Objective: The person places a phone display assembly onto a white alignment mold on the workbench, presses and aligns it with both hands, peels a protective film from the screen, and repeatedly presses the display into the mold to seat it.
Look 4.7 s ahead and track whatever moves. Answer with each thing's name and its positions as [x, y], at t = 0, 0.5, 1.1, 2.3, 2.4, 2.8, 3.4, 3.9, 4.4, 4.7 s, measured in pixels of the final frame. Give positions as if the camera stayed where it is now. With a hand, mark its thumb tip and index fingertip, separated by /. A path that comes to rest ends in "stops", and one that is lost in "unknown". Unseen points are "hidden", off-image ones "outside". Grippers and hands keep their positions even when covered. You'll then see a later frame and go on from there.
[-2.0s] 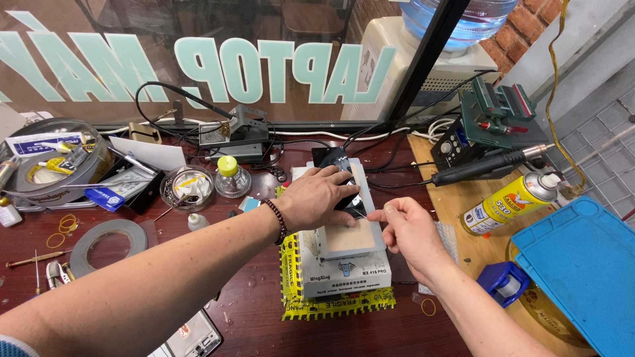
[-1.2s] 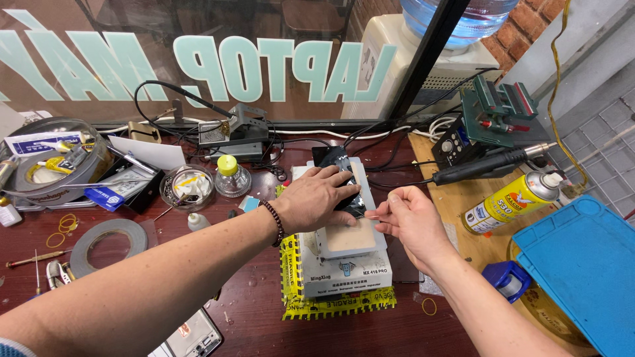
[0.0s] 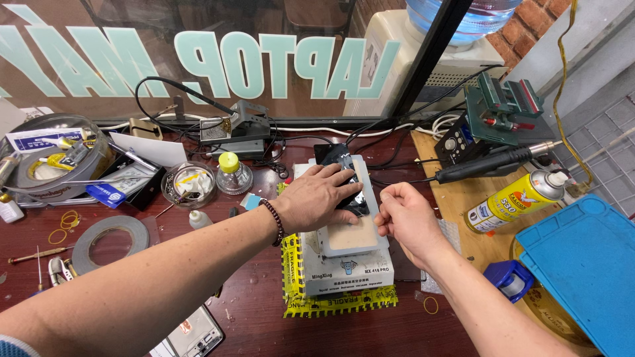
thin peeled strip of adhesive film: hidden hidden hidden hidden hidden hidden [350, 187] [310, 219] hidden hidden
left hand: [355, 227]/[359, 185] [356, 226]/[359, 185] [356, 227]/[360, 176] [344, 202]/[338, 197] [346, 200]/[340, 196] [382, 219]/[387, 197] [342, 182]/[344, 188] [297, 208]/[290, 218] [214, 209]/[218, 206] [260, 225]/[257, 226]
right hand: [383, 195]/[381, 198] [391, 206]/[388, 207] [405, 212]/[404, 203] [379, 214]/[373, 201] [384, 210]/[383, 198] [389, 198]/[394, 186] [391, 186]/[371, 181] [379, 193]/[362, 191] [381, 194]/[365, 192] [392, 199]/[377, 196]

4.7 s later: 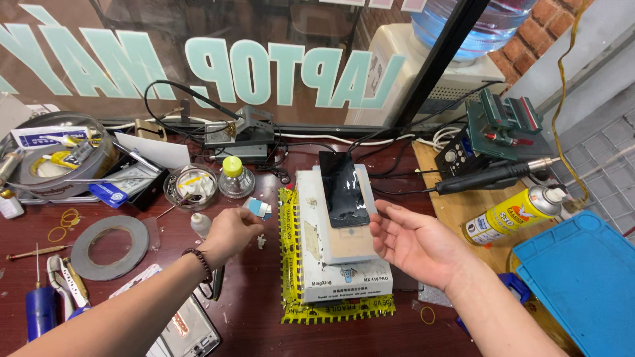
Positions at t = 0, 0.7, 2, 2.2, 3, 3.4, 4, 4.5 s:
left hand: [259, 229]/[257, 230] [260, 245]/[253, 241] [346, 218]/[361, 198] [338, 222]/[360, 203] stops
right hand: [392, 208]/[377, 205] [397, 212]/[382, 209] [388, 240]/[364, 210] [394, 247]/[365, 215] [388, 238]/[367, 210] [390, 238]/[368, 215] [391, 237]/[372, 209] [384, 247]/[366, 219]

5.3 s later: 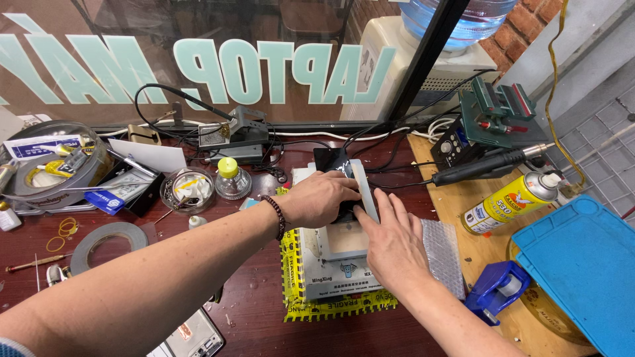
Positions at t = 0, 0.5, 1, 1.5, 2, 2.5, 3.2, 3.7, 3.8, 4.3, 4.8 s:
black phone display panel: [338, 183] [338, 183] [338, 183] [338, 183] [338, 183] [338, 183] [338, 183] [339, 186] [339, 187] [314, 203] [317, 207]
left hand: [335, 207]/[359, 198] [335, 206]/[357, 194] [332, 204]/[356, 203] [335, 204]/[355, 195] [337, 207]/[350, 201] [336, 208]/[350, 201] [338, 207]/[352, 198] [326, 162]/[317, 161] [322, 164]/[318, 162] [289, 208]/[286, 204] [338, 220]/[345, 197]
right hand: [383, 237]/[361, 208] [381, 236]/[359, 207] [376, 224]/[360, 205] [382, 223]/[361, 207] [375, 227]/[352, 213] [374, 233]/[351, 215] [370, 213]/[369, 207] [377, 230]/[373, 231] [376, 232]/[373, 232] [370, 190]/[368, 184] [370, 185]/[369, 180]

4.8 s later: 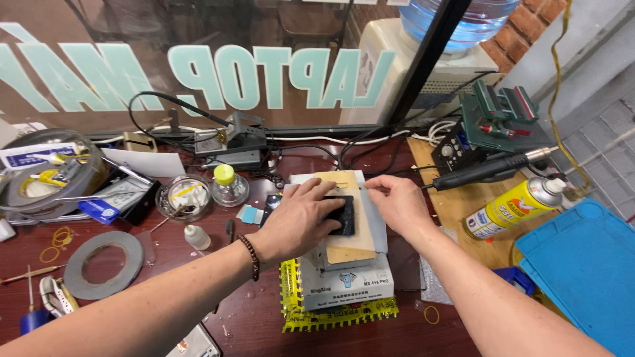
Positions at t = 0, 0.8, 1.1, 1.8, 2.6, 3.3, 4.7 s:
right hand: [370, 190]/[369, 184] [383, 185]/[383, 172] [376, 209]/[350, 190] [375, 210]/[350, 193] [376, 214]/[352, 197] [377, 214]/[356, 198] [379, 221]/[355, 196]

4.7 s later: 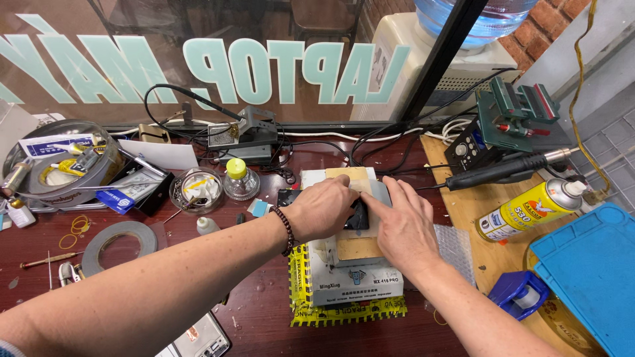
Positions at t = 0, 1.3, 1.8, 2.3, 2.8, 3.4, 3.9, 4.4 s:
right hand: [388, 219]/[365, 193] [389, 221]/[366, 198] [380, 214]/[365, 194] [382, 213]/[364, 192] [383, 214]/[362, 191] [381, 212]/[363, 192] [369, 197]/[371, 193] [367, 195]/[370, 192]

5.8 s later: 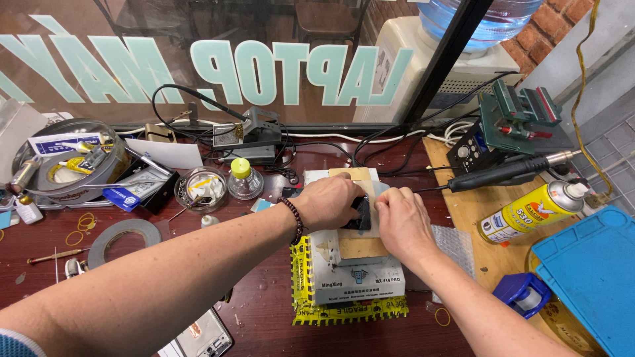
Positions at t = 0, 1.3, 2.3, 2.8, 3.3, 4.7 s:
right hand: [380, 204]/[383, 204] [391, 191]/[385, 199] [394, 197]/[387, 206] [395, 200]/[391, 205] [398, 203]/[393, 207] [384, 197]/[386, 197]

